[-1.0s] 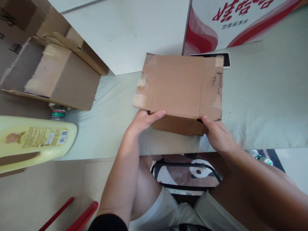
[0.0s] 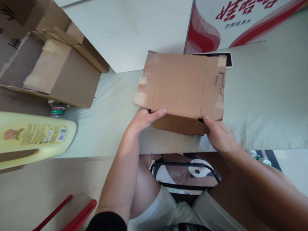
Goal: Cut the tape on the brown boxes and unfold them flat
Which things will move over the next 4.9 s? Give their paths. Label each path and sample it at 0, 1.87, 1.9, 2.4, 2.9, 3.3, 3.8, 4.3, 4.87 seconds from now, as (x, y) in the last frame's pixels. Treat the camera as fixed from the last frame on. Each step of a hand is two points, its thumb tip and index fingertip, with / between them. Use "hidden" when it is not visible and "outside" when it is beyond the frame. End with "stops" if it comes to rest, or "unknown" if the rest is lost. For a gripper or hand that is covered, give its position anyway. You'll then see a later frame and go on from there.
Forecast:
small brown cardboard box: (180, 90) (181, 90) (181, 90) (181, 91) (181, 90) (179, 89) (164, 77) (165, 76) (169, 76)
left hand: (168, 111)/(162, 96) (168, 110)/(162, 96) (168, 110)/(162, 96) (167, 111)/(162, 96) (166, 108)/(162, 95) (163, 107)/(158, 91) (131, 92)/(138, 87) (134, 95)/(143, 86) (141, 95)/(149, 90)

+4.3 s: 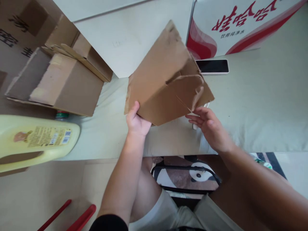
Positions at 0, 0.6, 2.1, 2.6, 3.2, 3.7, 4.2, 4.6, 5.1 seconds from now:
small brown cardboard box: (166, 82) (170, 82) hidden (172, 113) (161, 89) (166, 92) (167, 102) stops
white utility knife: (198, 121) (198, 121) (198, 121) (198, 121) (198, 121) (198, 121) (198, 121) (198, 121) (208, 109)
left hand: (137, 99)/(144, 91) (143, 99)/(151, 95) unknown
right hand: (206, 119)/(194, 112) (195, 118)/(194, 108) unknown

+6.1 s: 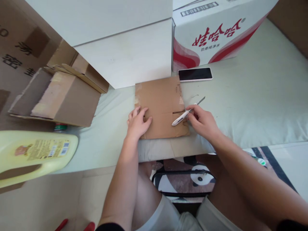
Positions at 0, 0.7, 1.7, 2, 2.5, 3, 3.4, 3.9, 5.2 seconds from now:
white utility knife: (186, 114) (184, 117) (178, 125) (178, 126) (179, 124) (182, 117) (185, 118) (194, 113) (197, 127)
right hand: (188, 115)/(185, 112) (186, 121)/(184, 115) (184, 125)/(180, 121) (183, 126)/(178, 123) (183, 123)/(180, 121) (184, 122)/(183, 119) (190, 119)/(183, 113) (186, 114)/(190, 113) (182, 125)/(184, 128)

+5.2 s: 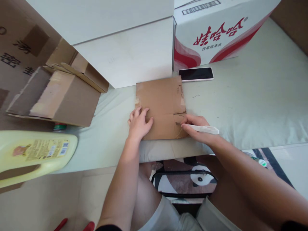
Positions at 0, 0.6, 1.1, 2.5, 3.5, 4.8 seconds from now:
white utility knife: (199, 128) (197, 128) (197, 130) (195, 134) stops
right hand: (183, 126)/(184, 128) (182, 125)/(181, 125) (182, 126)/(180, 125) (181, 130)/(178, 126) stops

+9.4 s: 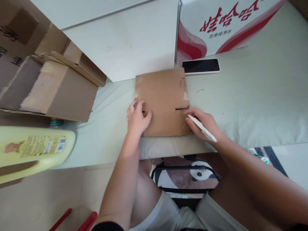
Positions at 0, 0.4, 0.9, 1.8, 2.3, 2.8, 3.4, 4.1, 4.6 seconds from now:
small brown cardboard box: (162, 103) (163, 103) (168, 102) (158, 89) (132, 116) (196, 65) outside outside hidden
white utility knife: (201, 127) (201, 124) (209, 120) (198, 114) hidden hidden (187, 110) (187, 110) (137, 102)
left hand: (148, 111)/(143, 102) (140, 105)/(131, 99) (150, 112)/(147, 101) (129, 103)/(126, 106) unknown
right hand: (187, 120)/(184, 116) (189, 115)/(186, 110) (196, 110)/(195, 105) (199, 112)/(194, 100) (192, 112)/(192, 101) (220, 100)/(210, 94) outside (222, 95)/(226, 92) (139, 111)/(140, 103)

